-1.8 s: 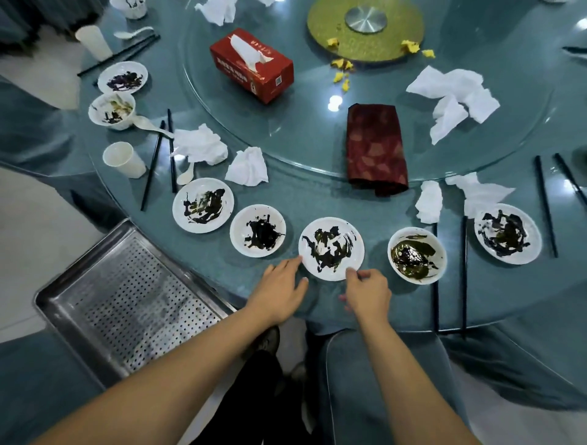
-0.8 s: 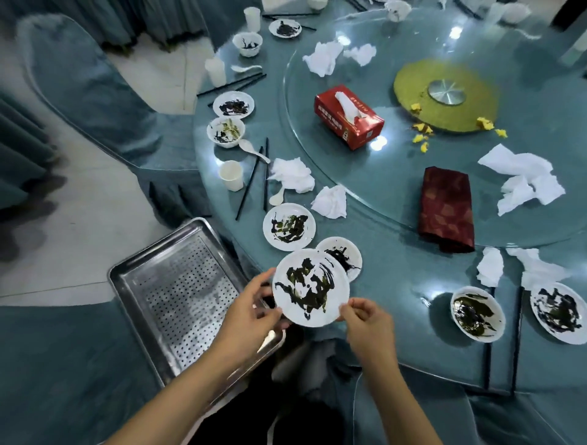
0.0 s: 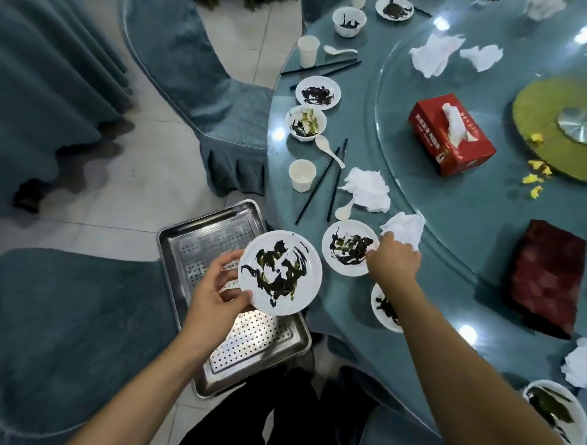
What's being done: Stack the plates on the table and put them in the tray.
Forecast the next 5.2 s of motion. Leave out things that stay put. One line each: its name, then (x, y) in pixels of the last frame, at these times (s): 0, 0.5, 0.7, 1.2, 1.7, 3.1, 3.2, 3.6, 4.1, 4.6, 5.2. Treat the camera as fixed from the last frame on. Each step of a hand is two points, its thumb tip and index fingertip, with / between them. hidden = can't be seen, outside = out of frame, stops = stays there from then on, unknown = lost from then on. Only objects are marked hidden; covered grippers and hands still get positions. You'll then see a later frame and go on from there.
white plate with dark sauce smears: (280, 273) (254, 286) (234, 303) (38, 429) hidden hidden hidden hidden hidden hidden hidden
white plate with green-black sauce: (350, 247) (348, 244) (322, 243) (92, 375) outside outside (3, 81) (107, 41) (210, 16) (245, 18) (237, 13)
left hand: (250, 297)/(245, 254) (228, 319)/(214, 275) (208, 340)/(193, 295) outside outside outside outside (75, 28)/(88, 6) (190, 5)/outside outside outside
right hand: (376, 251)/(384, 246) (380, 249)/(376, 250) (358, 251)/(358, 248) (132, 372)/(121, 362) outside (18, 132)/(40, 118) (43, 126)/(66, 115) (141, 87)/(161, 80) (257, 72)/(273, 73) (322, 98)/(328, 104) (328, 96)/(330, 102)

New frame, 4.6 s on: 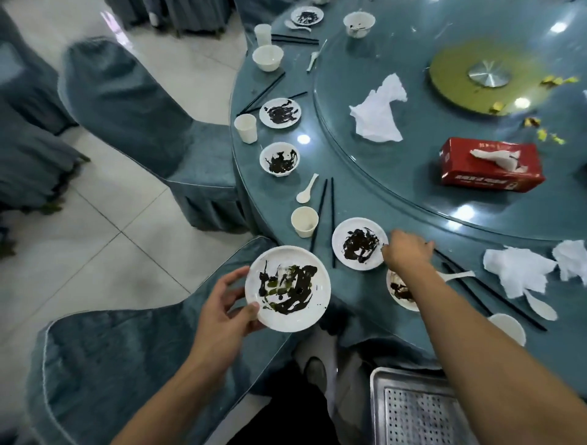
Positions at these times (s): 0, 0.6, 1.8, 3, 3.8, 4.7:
white plate with green-black sauce: (288, 288) (262, 291) hidden hidden hidden hidden
white plate with dark brown sauce: (360, 243) (364, 237) (5, 324) (71, 117) (177, 75) (188, 56)
white plate with thick dark streaks: (280, 113) (280, 113) (280, 113) (280, 113) (280, 113) (238, 64)
left hand: (257, 305)/(251, 272) (234, 310)/(226, 277) outside (48, 121)/(51, 96) (152, 73)/(161, 52) (167, 58)/(171, 39)
right hand: (393, 248)/(394, 244) (391, 240)/(391, 240) (58, 315)/(46, 307) (133, 144)/(143, 133) (267, 115)/(280, 116) (248, 67)/(248, 59)

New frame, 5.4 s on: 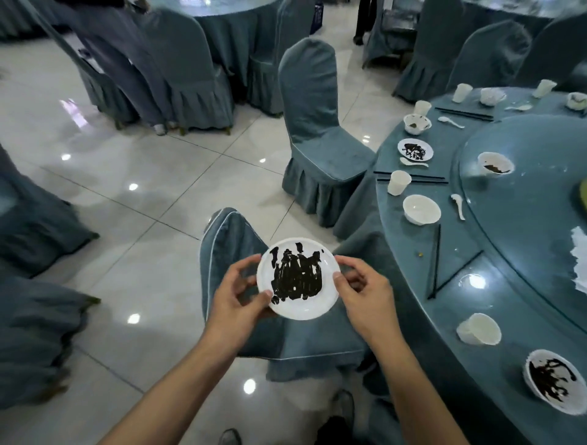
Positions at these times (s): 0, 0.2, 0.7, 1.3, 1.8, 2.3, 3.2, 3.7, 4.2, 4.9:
white plate with thick dark streaks: (298, 278) (219, 289) (171, 238) (217, 150) (259, 104) (309, 99) (380, 109) (393, 105) hidden hidden
white plate with patchy dark streaks: (415, 150) (415, 150) (415, 150) (415, 150) (415, 150) (415, 150) (415, 150) (431, 117) (399, 95) (323, 49)
left hand: (272, 295)/(265, 261) (180, 309)/(177, 274) (133, 250)/(132, 221) (191, 147)/(196, 126) (241, 99)/(249, 83) (293, 92)/(303, 81) (368, 98)/(378, 89) (382, 95)/(391, 86) (380, 92)/(389, 84) (310, 47)/(317, 36)
right hand: (335, 275)/(332, 260) (260, 280)/(261, 265) (217, 242)/(227, 226) (253, 165)/(263, 159) (278, 133)/(291, 127) (332, 128)/(344, 125) (425, 157)/(431, 157) (438, 130)/(439, 128) (411, 104)/(418, 101) (340, 57)/(346, 58)

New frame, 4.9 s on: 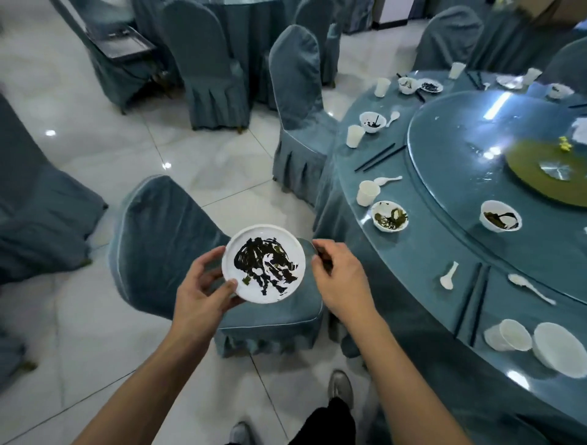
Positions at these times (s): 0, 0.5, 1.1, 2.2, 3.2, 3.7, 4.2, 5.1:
white plate with patchy dark streaks: (264, 263) (167, 222) (138, 143) (189, 66) outside outside outside outside
left hand: (238, 283)/(228, 250) (138, 239)/(129, 211) (112, 152)/(110, 129) (173, 69)/(181, 54) (242, 5)/outside outside outside outside
right hand: (314, 257)/(313, 244) (222, 228)/(228, 209) (189, 162)/(198, 150) (222, 105)/(235, 102) (274, 24)/(284, 21) (308, 12)/(316, 11) (338, 12)/(346, 13) (389, 24)/(396, 28)

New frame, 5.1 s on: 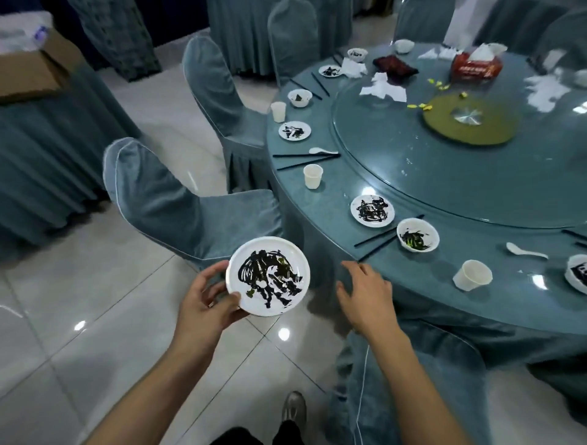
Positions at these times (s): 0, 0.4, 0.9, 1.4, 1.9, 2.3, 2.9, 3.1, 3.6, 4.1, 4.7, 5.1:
white plate with patchy dark streaks: (268, 276) (283, 216) (289, 164) (287, 156) (265, 151) hidden hidden hidden hidden hidden hidden hidden
white plate with dark sauce swirl: (372, 210) (372, 210) (371, 208) (362, 194) (288, 148) (189, 135) (72, 133) (78, 122) (121, 92) (151, 69) (215, 77) (231, 81)
left hand: (238, 298)/(231, 267) (259, 228)/(257, 203) (268, 167)/(272, 148) (268, 159)/(271, 143) (250, 156)/(248, 139) (166, 145)/(160, 131) (46, 142)/(42, 124) (54, 129)/(51, 113) (100, 93)/(101, 79) (133, 64)/(140, 53) (202, 68)/(212, 59) (221, 72)/(231, 64)
right hand: (339, 282)/(343, 263) (353, 235)/(360, 224) (357, 219)/(372, 220) (368, 204)/(376, 202) (306, 149)/(307, 137) (210, 130)/(204, 115) (97, 122)/(99, 114) (116, 120)/(119, 110) (153, 103)/(159, 96) (169, 90)/(181, 86) (253, 112)/(263, 115) (284, 133)/(279, 134)

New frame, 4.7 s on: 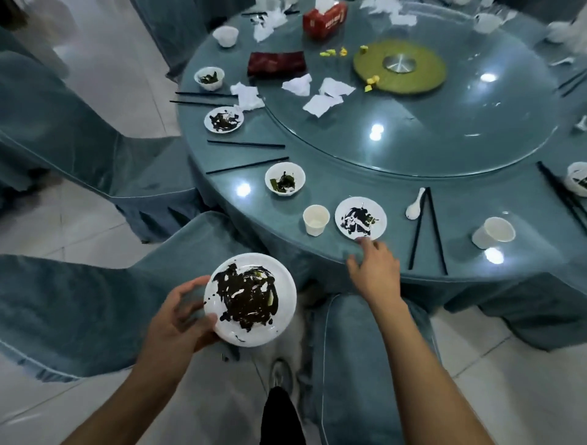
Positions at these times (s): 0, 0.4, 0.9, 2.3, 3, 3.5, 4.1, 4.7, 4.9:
white plate with dark sauce swirl: (250, 299) (257, 264) (205, 255) hidden hidden hidden hidden hidden hidden
white plate with sparse sauce marks: (360, 218) (359, 217) (352, 227) outside (53, 90) (112, 83) (110, 80) (22, 48) hidden
white plate with dark sauce blotches: (224, 119) (224, 119) (224, 119) (224, 119) (224, 119) (224, 119) (218, 122) (40, 41) outside
left hand: (216, 319)/(212, 283) (226, 277)/(224, 248) (172, 273)/(169, 240) outside (23, 84)/(26, 62) (86, 75)/(93, 58) (85, 72)/(92, 56) outside/(2, 26) outside
right hand: (351, 259)/(360, 247) (375, 233)/(372, 241) (367, 252)/(367, 251) outside (107, 113)/(117, 106) (200, 120)/(217, 120) (216, 129)/(222, 133) (43, 37)/(43, 31) outside/(1, 28)

